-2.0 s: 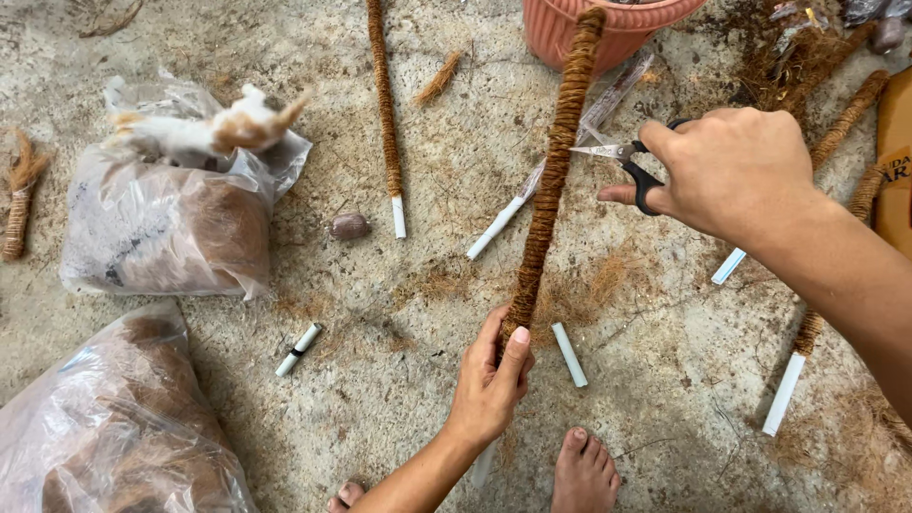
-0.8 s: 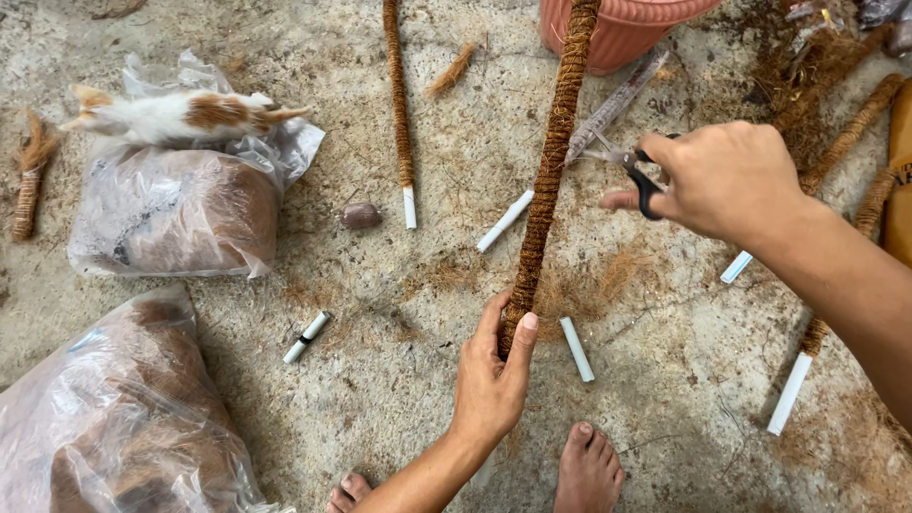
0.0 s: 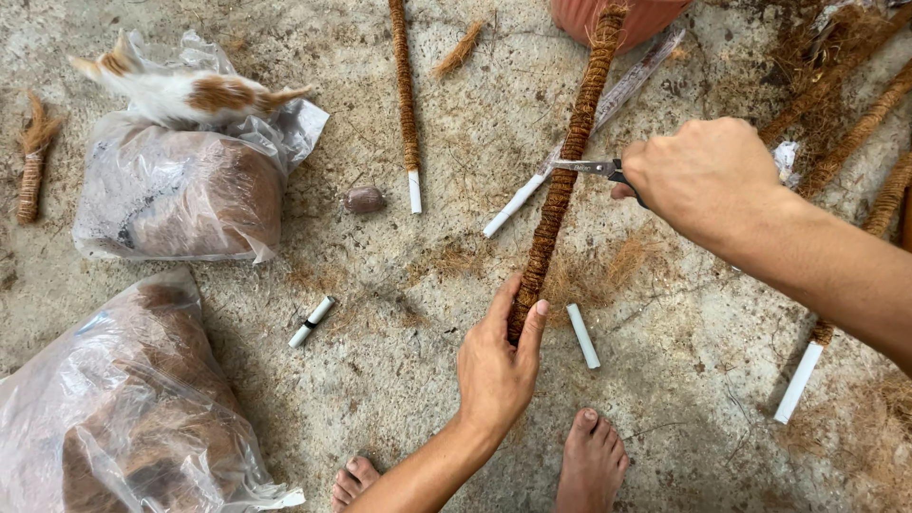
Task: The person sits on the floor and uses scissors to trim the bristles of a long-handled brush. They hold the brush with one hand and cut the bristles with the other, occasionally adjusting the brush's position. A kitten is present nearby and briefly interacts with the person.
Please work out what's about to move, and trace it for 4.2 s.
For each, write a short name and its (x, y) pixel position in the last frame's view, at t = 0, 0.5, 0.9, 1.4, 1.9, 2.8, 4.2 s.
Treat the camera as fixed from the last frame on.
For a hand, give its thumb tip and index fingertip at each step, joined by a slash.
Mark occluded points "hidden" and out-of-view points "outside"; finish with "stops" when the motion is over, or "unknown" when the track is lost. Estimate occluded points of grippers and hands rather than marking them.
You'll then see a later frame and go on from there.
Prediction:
brown coir-wrapped pole: (553, 211) (543, 208) (534, 198) (548, 210) (537, 220) (447, 240) (363, 276)
black-handled scissors: (611, 170) (614, 168) (608, 164) (600, 173) (584, 210) (528, 238) (464, 305)
left hand: (539, 309)/(513, 276) (530, 305)/(499, 271) (513, 302)/(518, 295) (524, 304)/(544, 315) (499, 302)/(546, 302) (451, 247)/(456, 219) (450, 277)/(432, 255)
right hand: (623, 203)/(670, 171) (632, 195)/(668, 160) (605, 200)/(648, 167) (599, 209)/(655, 170) (590, 255)/(636, 219) (500, 289)/(486, 268) (438, 345)/(482, 353)

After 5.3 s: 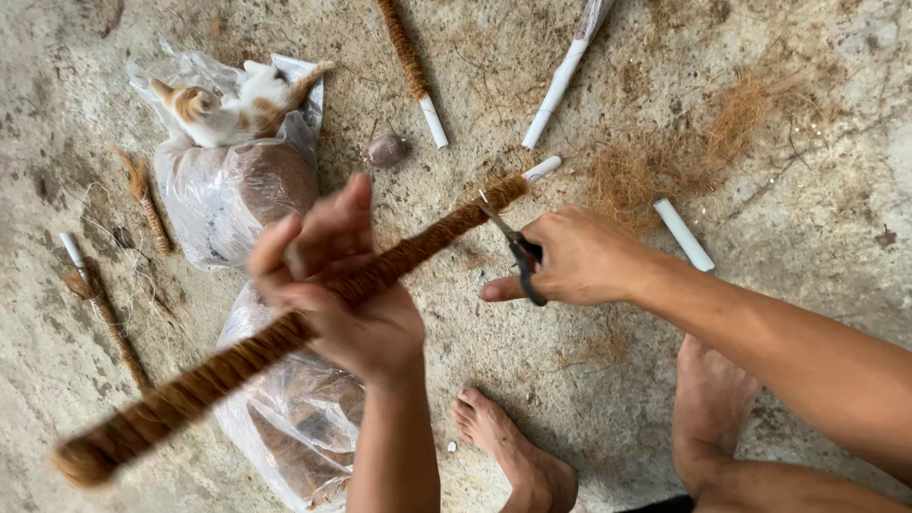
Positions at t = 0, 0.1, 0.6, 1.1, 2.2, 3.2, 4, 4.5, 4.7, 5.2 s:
brown coir-wrapped pole: (368, 278) (354, 271) (359, 291) (379, 308) (394, 335) (353, 278) (364, 215) (368, 240) (359, 241) (356, 259)
black-handled scissors: (516, 242) (506, 243) (513, 248) (529, 254) (553, 264) (474, 254) (544, 224) (489, 270) (487, 254) (495, 260)
left hand: (322, 259)/(335, 239) (261, 278)/(325, 275) (293, 286)/(347, 293) (342, 289)/(371, 309) (423, 318)/(420, 342) (0, 481)/(160, 399) (175, 186)/(255, 198) (176, 238)/(241, 193) (190, 265)/(244, 203) (194, 271)/(259, 230)
right hand: (490, 297)/(562, 281) (477, 310)/(548, 286) (489, 300)/(559, 291) (510, 303)/(576, 281) (554, 333)/(614, 291) (466, 317)/(528, 282) (514, 279)/(595, 262) (440, 289)/(494, 296) (440, 282)/(503, 298) (448, 294)/(511, 307)

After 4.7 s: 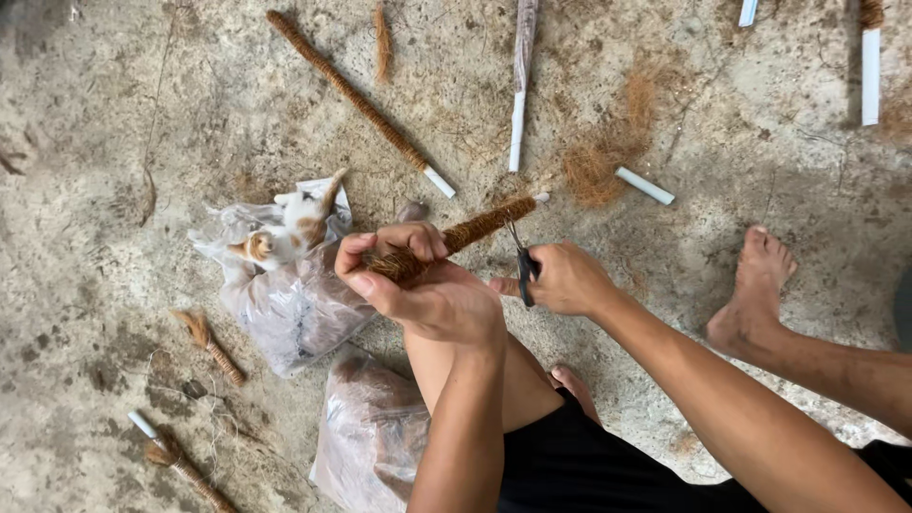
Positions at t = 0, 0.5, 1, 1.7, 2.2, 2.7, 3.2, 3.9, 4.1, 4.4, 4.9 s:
brown coir-wrapped pole: (459, 237) (462, 248) (465, 257) (485, 250) (511, 252) (520, 268) (507, 277) (489, 293) (495, 294) (531, 297) (539, 302)
black-handled scissors: (523, 256) (533, 255) (523, 275) (519, 276) (528, 285) (540, 292) (541, 286) (533, 286) (537, 282) (543, 288) (560, 295)
left hand: (367, 286)/(372, 249) (370, 291)/(389, 262) (385, 300)/(410, 282) (419, 293)/(442, 267) (442, 304)/(465, 291) (456, 318)/(477, 315) (448, 310)/(443, 296) (400, 331)/(415, 324) (412, 331)/(425, 322) (474, 344)/(485, 337) (489, 353)/(495, 351)
right hand: (498, 291)/(550, 287) (510, 294)/(561, 287) (497, 317)/(550, 313) (494, 330)/(559, 307) (536, 338)/(582, 322) (565, 321)/(586, 317) (526, 338)/(590, 318) (522, 338)/(582, 313) (525, 339)/(584, 320) (539, 346)/(597, 309) (554, 353)/(610, 322)

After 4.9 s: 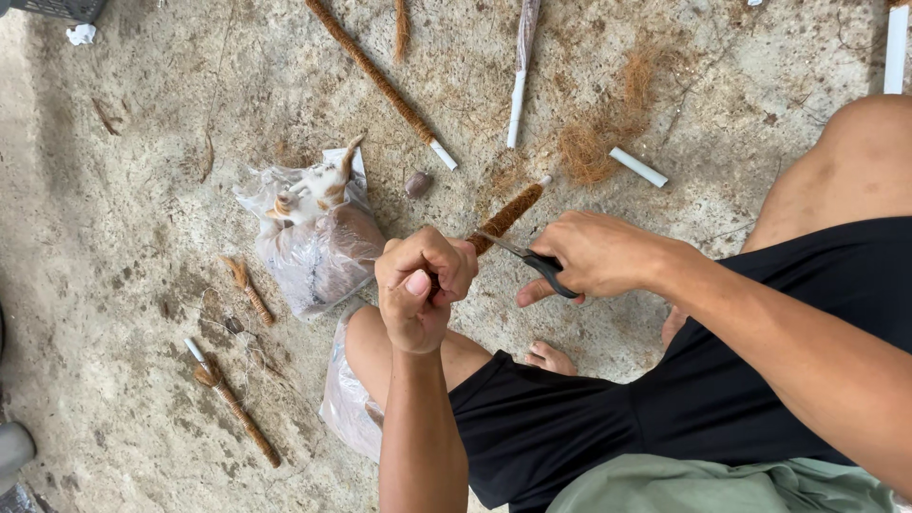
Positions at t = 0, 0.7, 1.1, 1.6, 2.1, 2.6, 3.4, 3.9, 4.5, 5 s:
brown coir-wrapped pole: (477, 244) (490, 251) (496, 249) (481, 240) (475, 244) (454, 249) (453, 248) (456, 246) (474, 253) (469, 262)
black-handled scissors: (530, 258) (542, 251) (547, 246) (537, 264) (535, 254) (539, 252) (528, 256) (516, 260) (537, 254) (528, 266)
left hand: (417, 277)/(441, 288) (440, 297)/(436, 313) (435, 300)/(433, 326) (392, 274)/(409, 303) (384, 284)/(414, 307) (350, 300)/(401, 292) (348, 313)/(400, 304) (363, 303)/(409, 302) (356, 294)/(431, 306) (340, 335)/(439, 310)
right hand: (516, 310)/(577, 289) (537, 305)/(590, 276) (551, 301)/(606, 270) (510, 310)/(572, 291) (513, 303)/(579, 287) (517, 305)/(583, 288) (505, 304)/(564, 288) (499, 305)/(560, 292) (531, 312)/(596, 279) (521, 321)/(587, 289)

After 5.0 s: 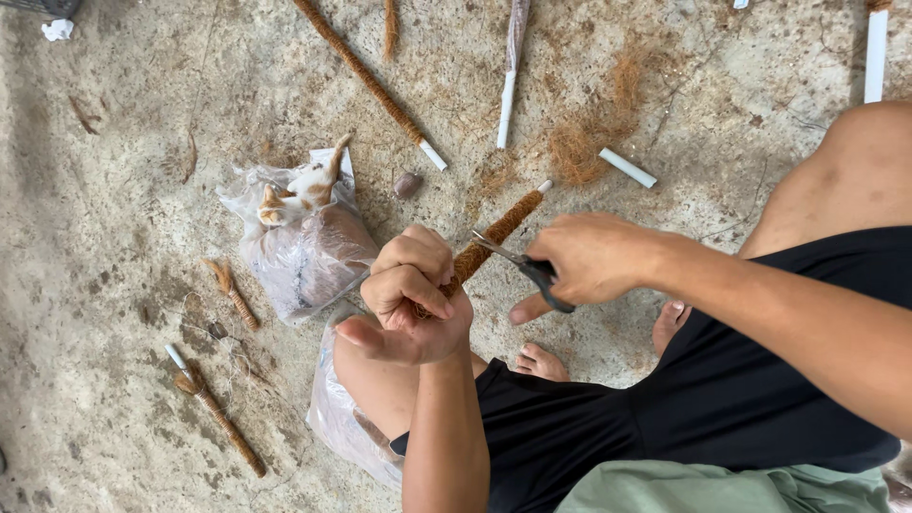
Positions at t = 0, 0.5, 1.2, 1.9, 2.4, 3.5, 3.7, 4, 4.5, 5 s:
brown coir-wrapped pole: (467, 261) (472, 260) (455, 240) (473, 245) (505, 258) (487, 216) (473, 203) (474, 198) (430, 217) (462, 256)
black-handled scissors: (524, 265) (523, 269) (532, 263) (527, 243) (553, 259) (560, 249) (540, 208) (545, 193) (540, 257) (496, 291)
left hand: (338, 339)/(438, 311) (344, 325)/(440, 315) (320, 315)/(420, 273) (516, 238)/(512, 255) (540, 274)/(521, 282) (523, 210)/(516, 216) (501, 193)/(487, 199) (498, 191)/(483, 192) (440, 218)/(454, 206) (375, 244)/(418, 263)
right hand: (519, 320)/(584, 286) (521, 327)/(589, 287) (510, 321)/(575, 302) (544, 323)/(594, 259) (583, 341)/(635, 264) (544, 338)/(618, 273) (534, 284)/(606, 228) (557, 254)/(585, 185) (495, 300)/(533, 294) (474, 351)/(527, 316)

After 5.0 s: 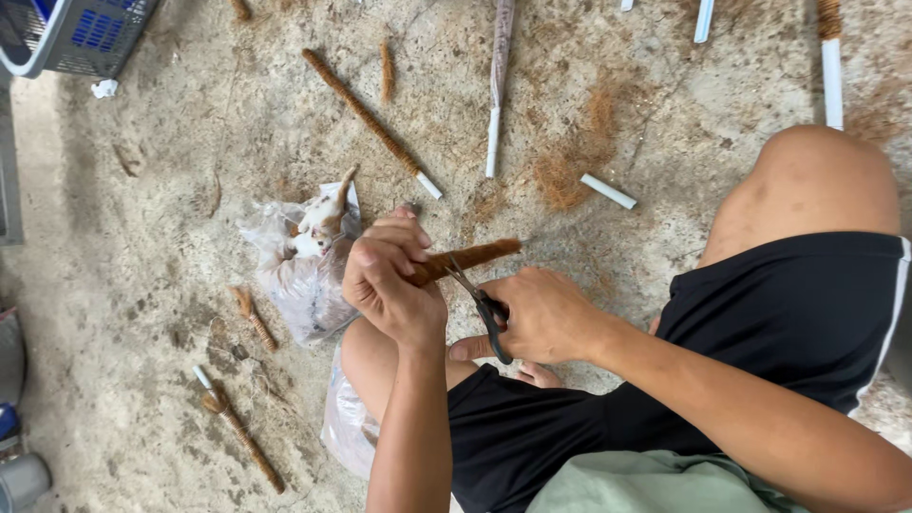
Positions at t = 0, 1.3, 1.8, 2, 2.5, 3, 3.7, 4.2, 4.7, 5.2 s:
brown coir-wrapped pole: (442, 265) (462, 283) (480, 284) (480, 284) (488, 277) (489, 285) (489, 284) (455, 273) (450, 271) (439, 265)
black-handled scissors: (482, 302) (517, 315) (527, 307) (529, 306) (537, 313) (539, 302) (531, 301) (505, 318) (495, 308) (474, 299)
left hand: (361, 254)/(403, 273) (422, 261)/(396, 262) (451, 262)/(440, 271) (448, 262)/(431, 274) (451, 261)/(429, 267) (462, 260)/(437, 272) (458, 258)/(438, 272) (420, 236)/(403, 235) (415, 230)/(400, 211) (379, 230)/(350, 189)
right hand: (461, 358)/(512, 327) (517, 368)/(560, 348) (516, 384)/(591, 334) (516, 370)/(590, 337) (546, 354)/(577, 334) (520, 360)/(584, 325) (511, 358)/(574, 345) (478, 372)/(532, 349) (472, 354)/(527, 342) (456, 336)/(494, 315)

